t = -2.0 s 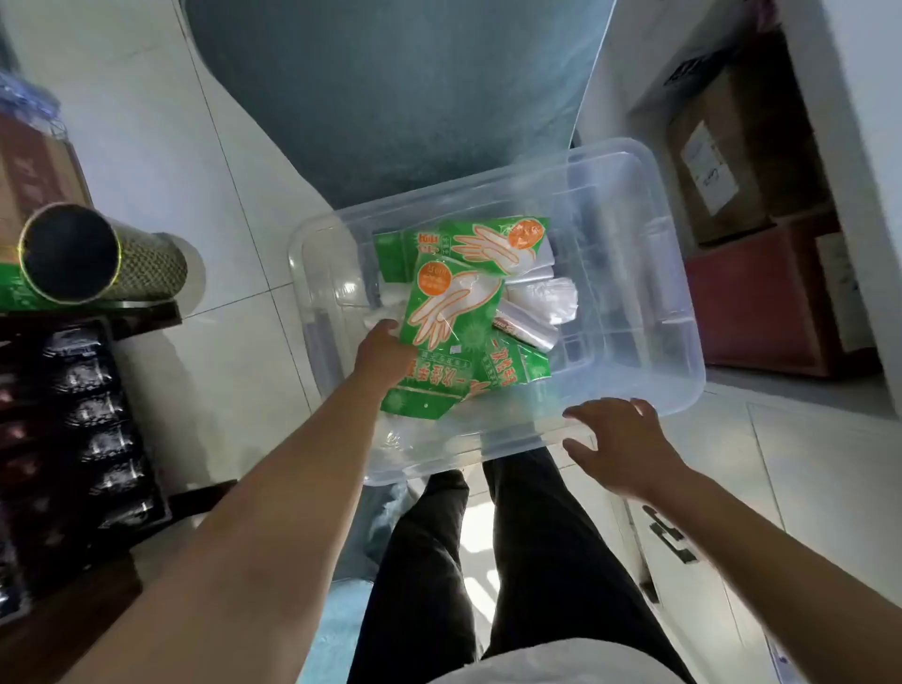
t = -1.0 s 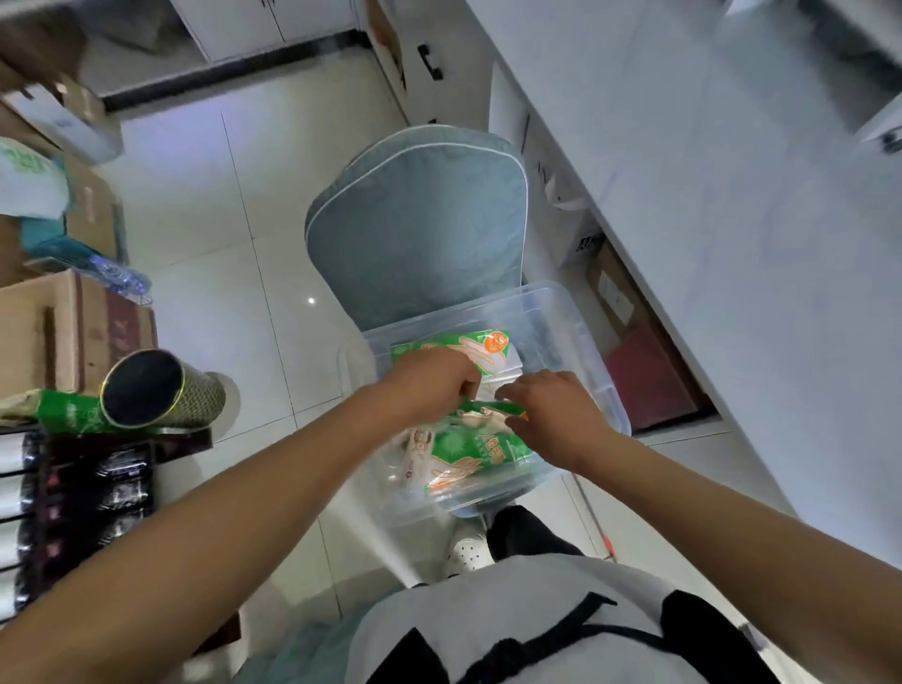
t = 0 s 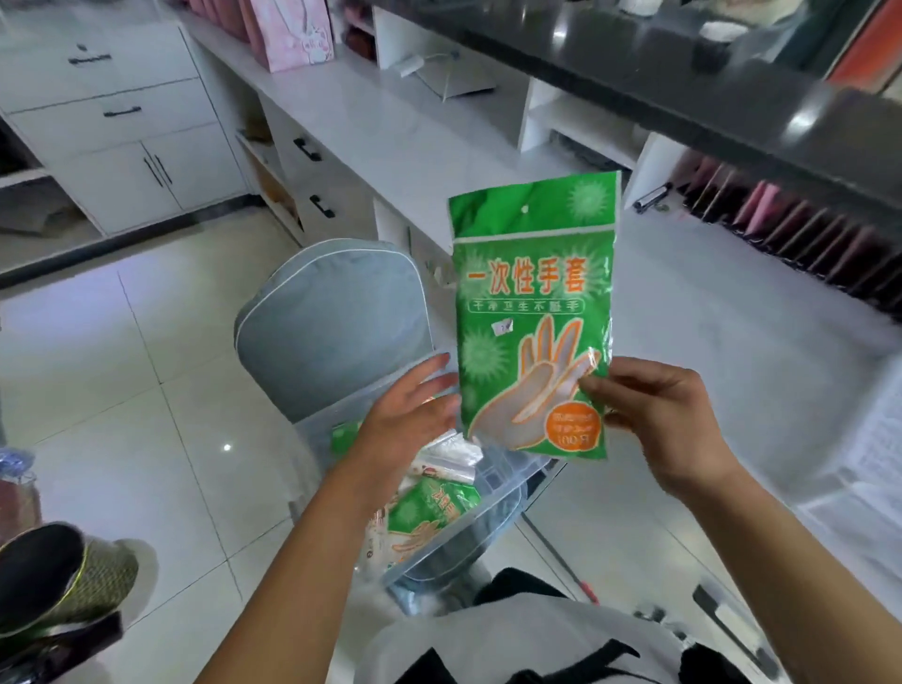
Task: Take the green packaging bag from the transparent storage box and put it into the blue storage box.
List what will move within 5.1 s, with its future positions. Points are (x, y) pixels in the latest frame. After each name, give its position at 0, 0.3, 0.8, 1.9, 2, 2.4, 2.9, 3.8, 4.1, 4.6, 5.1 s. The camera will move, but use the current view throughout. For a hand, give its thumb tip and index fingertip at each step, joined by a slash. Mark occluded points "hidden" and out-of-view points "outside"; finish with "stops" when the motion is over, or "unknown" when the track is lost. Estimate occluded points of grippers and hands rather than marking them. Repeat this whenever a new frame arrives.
green disposable glove packet: (536, 317) (564, 416) (594, 427) (578, 359) (577, 359) (581, 369) (609, 360) (758, 360) (841, 350) (839, 383) (761, 344)
green disposable glove packet: (347, 437) (347, 437) (347, 437) (347, 437) (347, 437) (377, 426) (420, 412) (602, 297) (665, 267) (682, 336) (649, 347)
left hand: (460, 400)/(454, 361) (501, 462)/(500, 421) (547, 476)/(539, 435) (430, 428)/(420, 411) (426, 423)/(421, 398) (423, 397)/(422, 398) (413, 406)/(425, 401) (572, 252)/(570, 240) (614, 250)/(616, 243) (653, 396)/(653, 387) (606, 373)/(610, 346)
right hand: (583, 384)/(577, 380) (617, 486)/(608, 476) (668, 456)/(662, 435) (605, 374)/(603, 354) (604, 375)/(598, 355) (617, 390)/(607, 365) (641, 379)/(640, 357) (795, 379)/(811, 361) (875, 380)/outside (865, 414)/(898, 386) (791, 355)/(798, 345)

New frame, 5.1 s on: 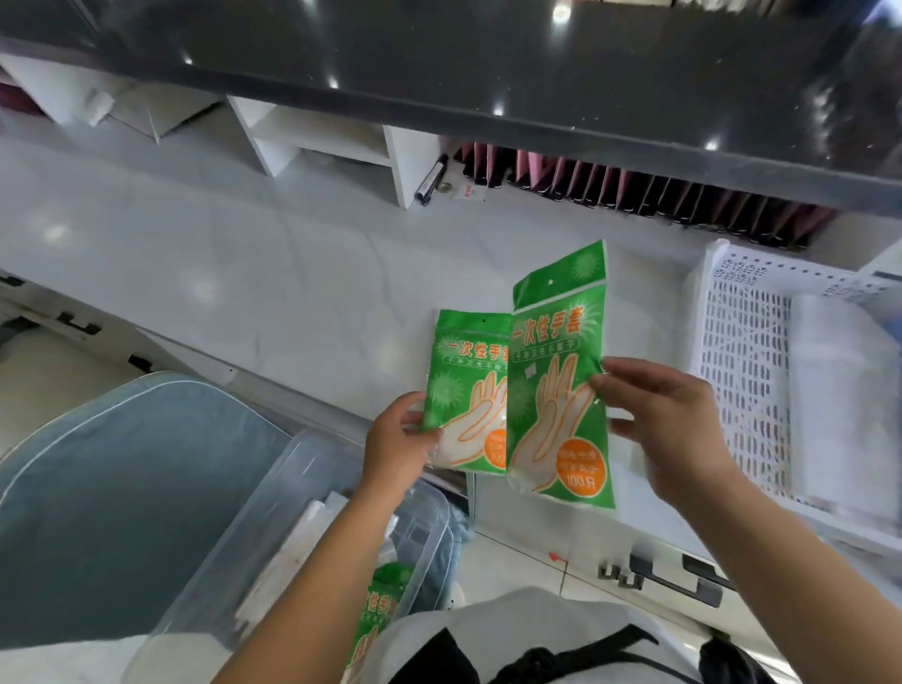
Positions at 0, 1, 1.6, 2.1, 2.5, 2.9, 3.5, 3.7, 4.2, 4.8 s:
green disposable glove packet: (560, 378) (481, 406) (553, 423) (733, 405) outside outside outside outside outside outside
green disposable glove packet: (472, 388) (472, 410) hidden hidden hidden hidden hidden hidden hidden hidden
left hand: (442, 439)/(435, 403) (443, 444)/(431, 414) (480, 453)/(490, 407) (643, 440)/(643, 382) outside outside outside outside outside outside
right hand: (591, 380)/(593, 366) (513, 418)/(518, 393) (611, 466)/(599, 446) (815, 472)/(793, 440) outside outside outside outside outside outside

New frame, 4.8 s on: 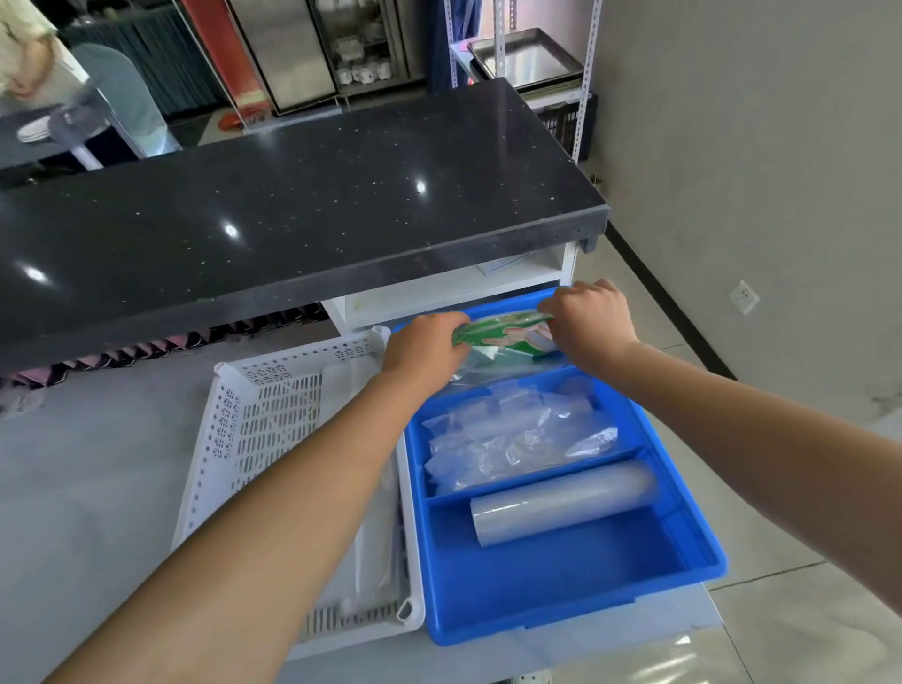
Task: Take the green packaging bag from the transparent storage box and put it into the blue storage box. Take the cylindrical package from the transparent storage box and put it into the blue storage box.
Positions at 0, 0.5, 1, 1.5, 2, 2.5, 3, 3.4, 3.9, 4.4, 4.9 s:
green disposable glove packet: (503, 336) (505, 349) (486, 314) stops
left hand: (464, 340)/(472, 320) (466, 344)/(477, 337) (472, 354)/(471, 313) (475, 390)/(457, 351) (325, 670)/(289, 593) outside outside outside outside outside outside
right hand: (570, 325)/(555, 325) (552, 330)/(544, 308) (540, 338)/(538, 304) (546, 369)/(551, 334) (386, 628)/(383, 550) outside outside outside outside outside outside

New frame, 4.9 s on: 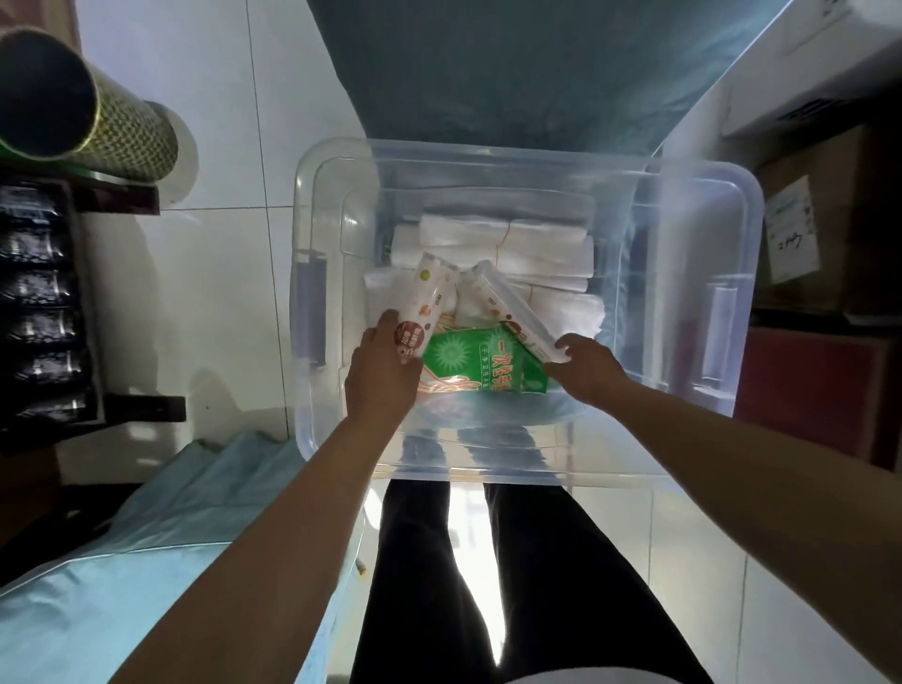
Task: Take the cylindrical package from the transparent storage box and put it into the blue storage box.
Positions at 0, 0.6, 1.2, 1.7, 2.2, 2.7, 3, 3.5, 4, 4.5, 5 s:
white printed cylindrical roll: (420, 313) (395, 352) (439, 407) outside outside outside outside outside outside outside outside
white printed cylindrical roll: (519, 315) (490, 290) (648, 371) outside hidden outside outside outside outside outside outside
left hand: (417, 356)/(397, 316) (422, 402)/(383, 351) (448, 487)/(418, 402) outside outside outside outside outside outside outside outside
right hand: (543, 365)/(553, 345) (489, 318)/(507, 300) (613, 384)/(649, 338) outside unknown

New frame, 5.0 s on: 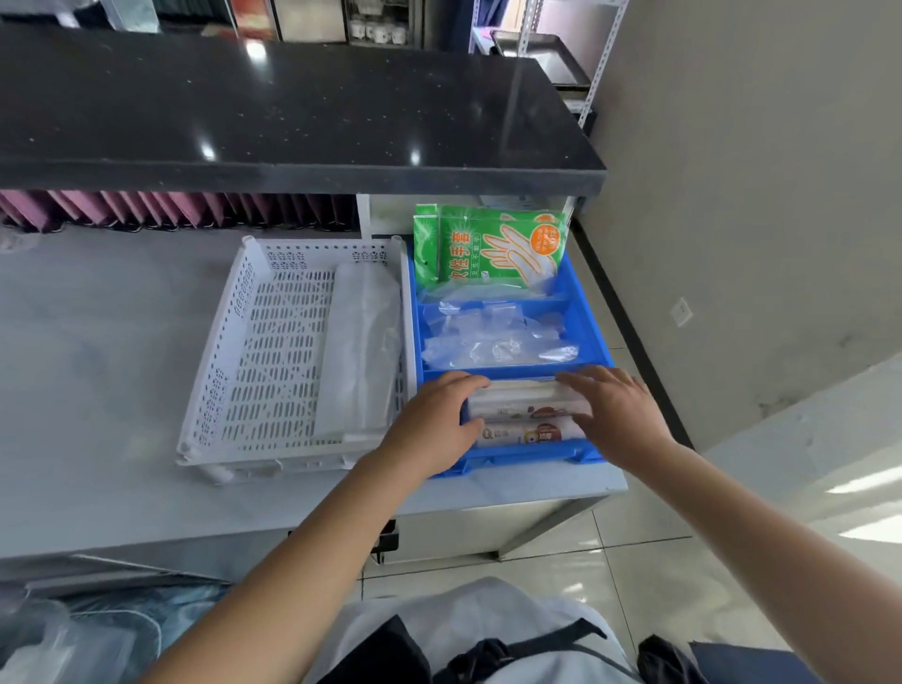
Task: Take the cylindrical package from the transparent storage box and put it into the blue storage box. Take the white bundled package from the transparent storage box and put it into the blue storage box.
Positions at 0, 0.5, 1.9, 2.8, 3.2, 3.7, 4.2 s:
white printed cylindrical roll: (527, 398) (534, 399) (543, 450) hidden hidden hidden hidden
left hand: (478, 419)/(489, 379) (480, 409)/(486, 388) (328, 641)/(285, 554) outside outside outside outside
right hand: (573, 412)/(558, 368) (584, 409)/(565, 364) (374, 657)/(390, 569) outside outside outside outside

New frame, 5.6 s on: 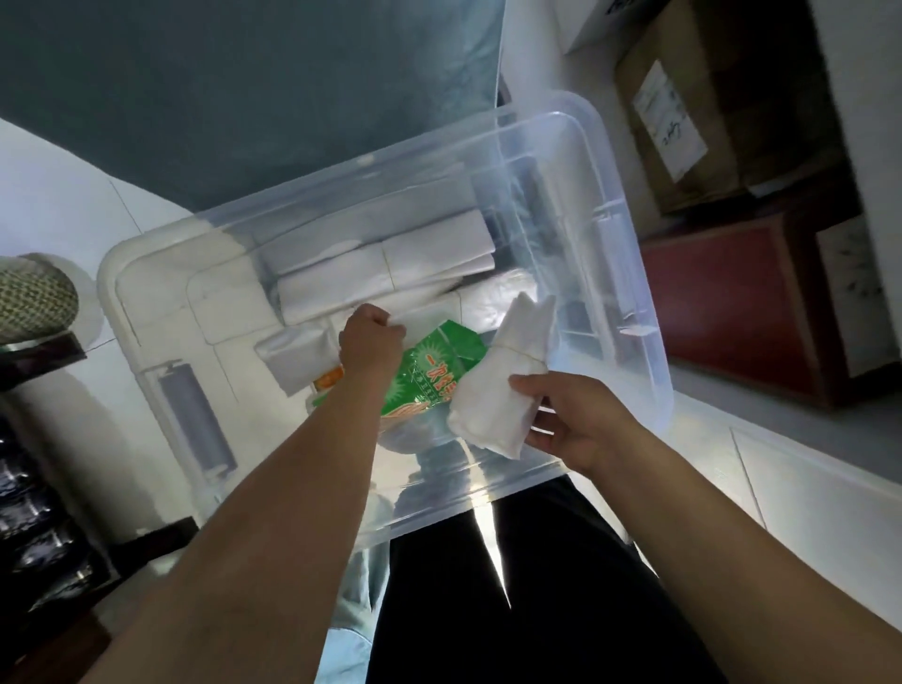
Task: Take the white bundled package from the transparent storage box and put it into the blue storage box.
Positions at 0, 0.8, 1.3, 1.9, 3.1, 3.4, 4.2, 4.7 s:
white rubber-banded bag bundle: (505, 375) (620, 678) outside outside outside outside hidden hidden
white rubber-banded bag bundle: (402, 327) (400, 597) hidden outside outside outside hidden hidden
left hand: (399, 329)/(393, 321) (263, 627)/(199, 638) unknown
right hand: (505, 388)/(507, 385) outside/(603, 666) outside outside outside unknown

